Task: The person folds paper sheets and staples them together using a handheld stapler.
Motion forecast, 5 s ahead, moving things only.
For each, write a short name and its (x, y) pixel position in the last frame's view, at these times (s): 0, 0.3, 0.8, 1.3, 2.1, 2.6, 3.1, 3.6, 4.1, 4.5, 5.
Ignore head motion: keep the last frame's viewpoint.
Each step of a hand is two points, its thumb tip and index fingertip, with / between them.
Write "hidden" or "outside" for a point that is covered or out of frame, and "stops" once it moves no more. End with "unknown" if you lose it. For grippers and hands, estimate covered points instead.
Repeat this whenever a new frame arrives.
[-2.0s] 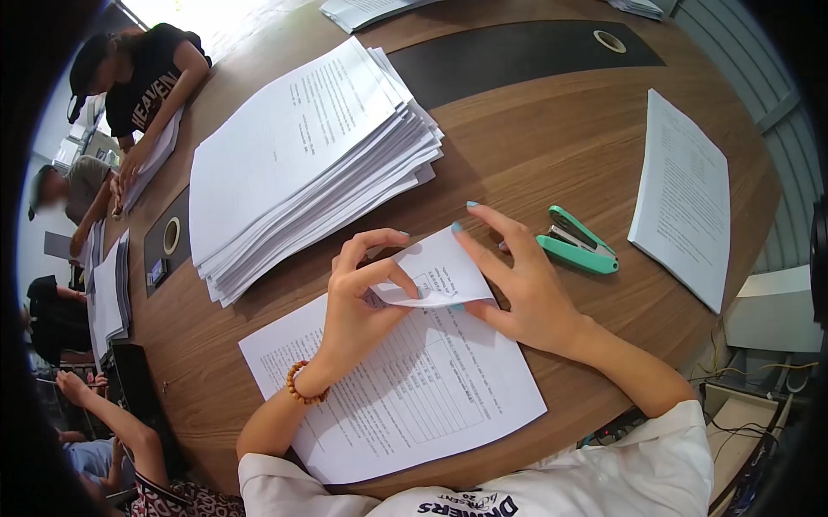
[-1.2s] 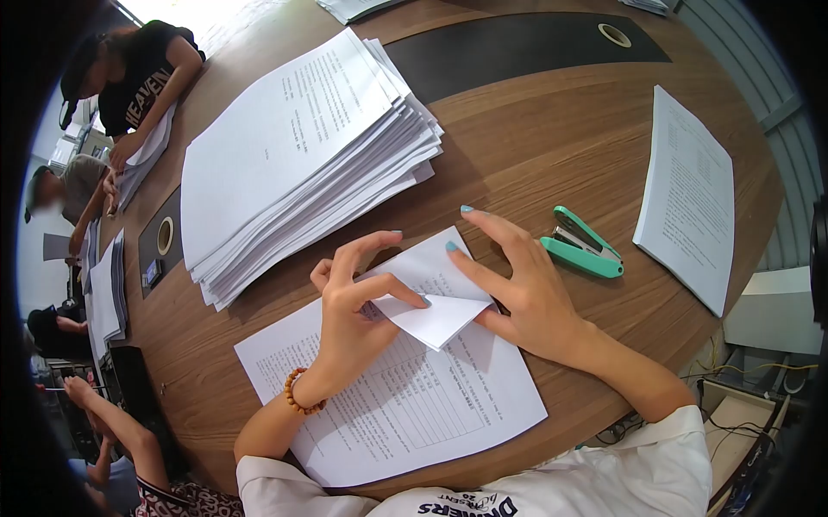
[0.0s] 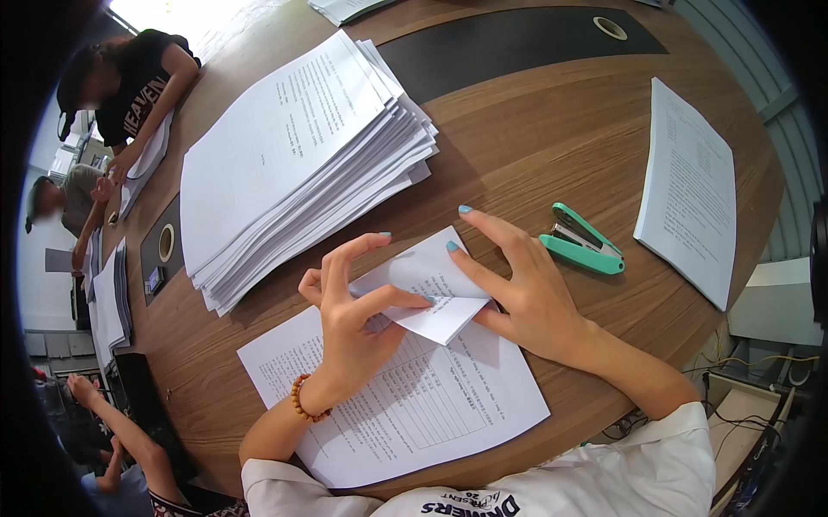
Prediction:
mint green stapler: (583, 244) (583, 244) (583, 244) (583, 244) (583, 244) (583, 244) (583, 244) (566, 238) (499, 258) (478, 256) (473, 254)
set of printed sheets: (396, 372) (397, 370) (397, 370) (399, 366) (396, 370) (398, 383) (398, 388) (394, 384) (380, 383) stops
left hand: (411, 308)/(423, 300) (409, 309)/(417, 297) (414, 311)/(417, 299) (418, 306)/(417, 262) (417, 306)/(421, 242) (410, 288)/(420, 232) (412, 284)/(425, 226) (409, 285)/(422, 229) (410, 283)/(411, 262) (414, 283)/(414, 268) (415, 284)/(416, 270)
right hand: (470, 309)/(456, 255) (468, 304)/(455, 248) (470, 304)/(451, 263) (481, 292)/(465, 257) (484, 279)/(470, 236) (472, 265)/(463, 222) (455, 245)/(446, 228) (541, 244)/(559, 193) (482, 289)/(505, 241) (464, 284)/(496, 247) (457, 284)/(482, 244)

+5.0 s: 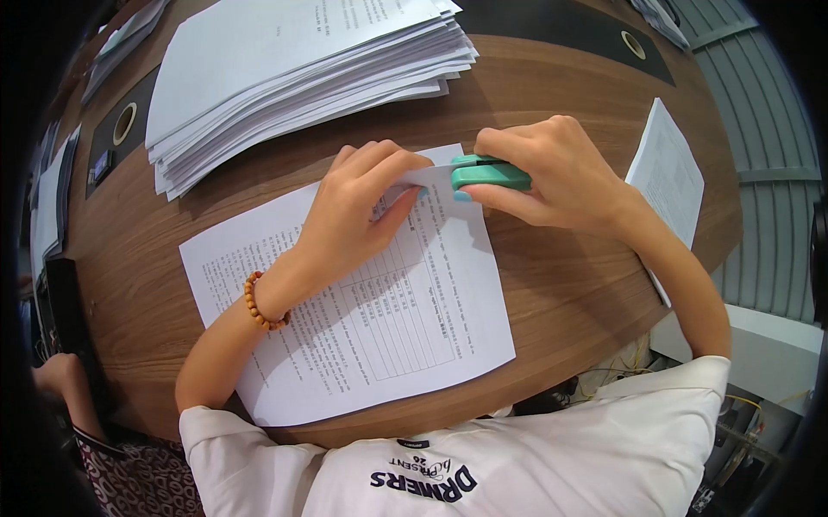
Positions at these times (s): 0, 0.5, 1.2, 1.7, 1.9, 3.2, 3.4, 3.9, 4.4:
mint green stapler: (490, 173) (627, 152) (593, 182) (585, 191) (566, 191) (577, 194) stops
set of printed sheets: (357, 292) (368, 318) hidden (268, 12) (277, 20) (295, 29) stops
set of printed sheets: hidden (363, 315) (363, 315) (363, 315) (363, 315) (372, 302) (371, 300) (378, 294) (375, 292)
left hand: (413, 194)/(424, 177) (359, 287)/(385, 269) unknown
right hand: (468, 197)/(497, 168) (620, 181)/(609, 143) (592, 186)/(582, 167) (561, 201)/(574, 168) (543, 203)/(571, 164) (457, 221)/(467, 162) stops

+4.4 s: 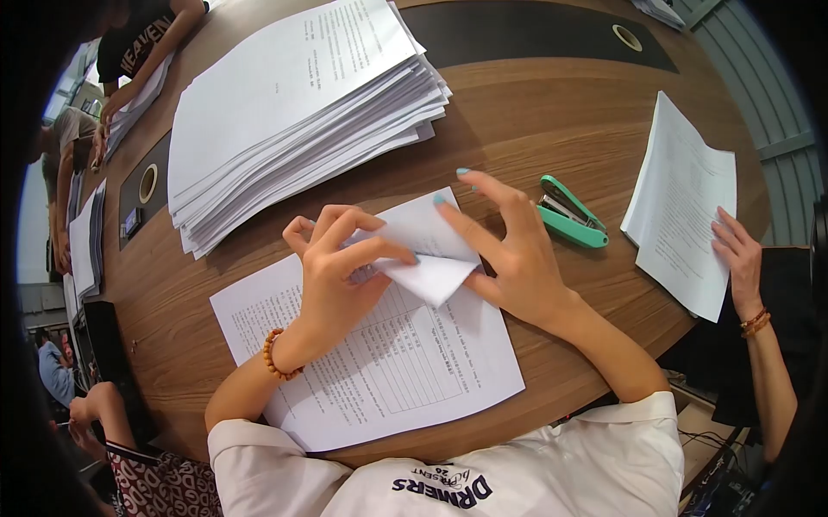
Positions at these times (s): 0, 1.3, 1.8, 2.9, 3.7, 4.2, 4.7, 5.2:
mint green stapler: (572, 217) (572, 217) (572, 217) (572, 217) (505, 229) (484, 225) (484, 228) (583, 186)
set of printed sheets: (371, 336) (377, 334) (377, 334) (380, 343) (364, 349) (364, 347) (365, 347) (350, 273)
left hand: (385, 271)/(400, 268) (389, 272)/(400, 263) (392, 265)/(394, 253) (392, 264)/(417, 199) (403, 264)/(409, 223) (406, 263)/(410, 223) (406, 262)/(412, 223) (237, 246)/(239, 200)
right hand: (454, 266)/(452, 209) (457, 261)/(456, 210) (465, 261)/(458, 233) (473, 241)/(480, 192) (496, 263)/(497, 209) (473, 253)/(491, 215) (475, 246)/(486, 211) (579, 190)/(562, 177)

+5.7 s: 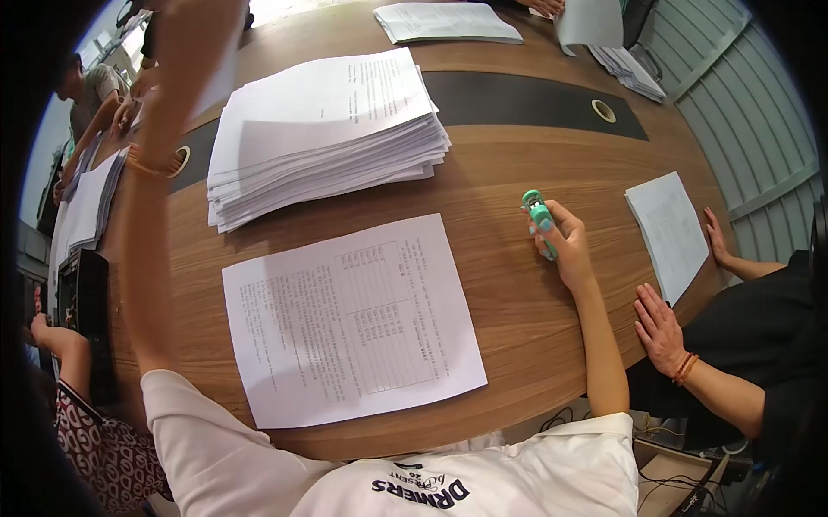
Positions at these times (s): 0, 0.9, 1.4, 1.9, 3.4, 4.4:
mint green stapler: (540, 220) (517, 227) (529, 231) stops
set of printed sheets: (207, 71) (320, 113) stops
left hand: (243, 48)/(254, 27) (405, 249)/(408, 213) (406, 257)/(409, 220) (396, 261)/(394, 251) (398, 261)/(403, 250) (401, 258)/(404, 246)
right hand: (536, 221)/(527, 214) (498, 240)/(518, 209) (435, 262)/(440, 219) (437, 267)/(439, 225) (442, 267)/(438, 228) (440, 266)/(434, 231)

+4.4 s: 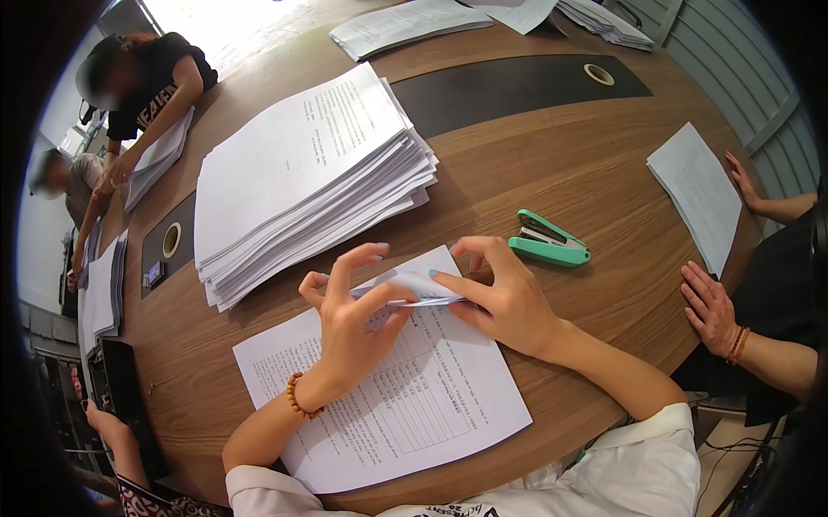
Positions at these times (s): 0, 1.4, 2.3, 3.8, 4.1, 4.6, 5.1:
mint green stapler: (550, 243) (550, 243) (533, 224) (462, 259) (466, 273) (533, 209) (535, 208)
set of printed sheets: (386, 381) (387, 381) (377, 394) (365, 396) (367, 397) (375, 387) (124, 147)
left hand: (410, 305)/(407, 295) (408, 311)/(420, 254) (404, 307)/(417, 252) (409, 309)/(420, 261) (408, 307)/(420, 278) (331, 348)/(346, 298) (59, 191)/(56, 184)
right hand: (456, 304)/(438, 269) (462, 289)/(453, 249) (523, 250)/(536, 213) (457, 283)/(473, 255) (466, 300)/(473, 262) (526, 219)/(521, 206) (521, 217)/(517, 206)

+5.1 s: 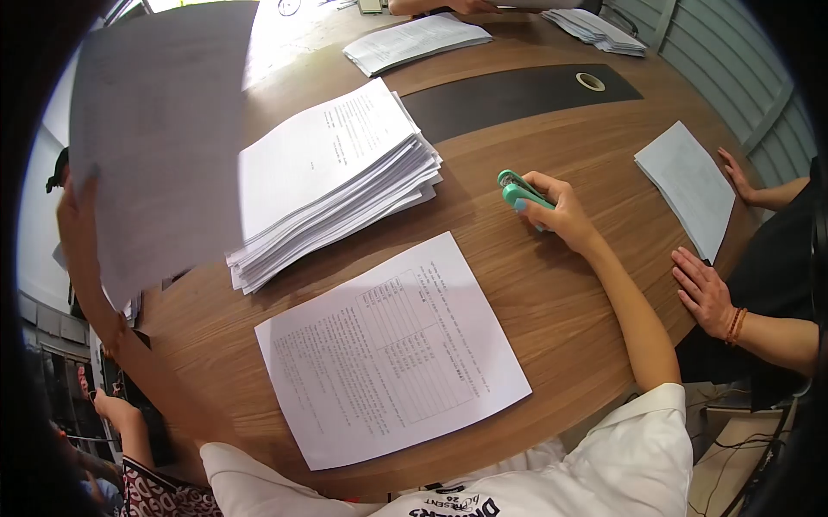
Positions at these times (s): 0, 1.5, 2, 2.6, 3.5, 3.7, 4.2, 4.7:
set of printed sheets: (162, 142) (309, 162) stops
left hand: (95, 174)/(91, 169) (417, 288)/(410, 250) (411, 290)/(408, 260) (406, 294)/(404, 287) (403, 300)/(403, 292) (403, 299)/(406, 292) (398, 304)/(402, 297) (397, 301)/(397, 293)
right hand: (513, 204)/(511, 198) (491, 233)/(502, 184) (458, 295)/(448, 252) (459, 295)/(445, 256) (455, 297)/(444, 246) (452, 301)/(443, 257) stops

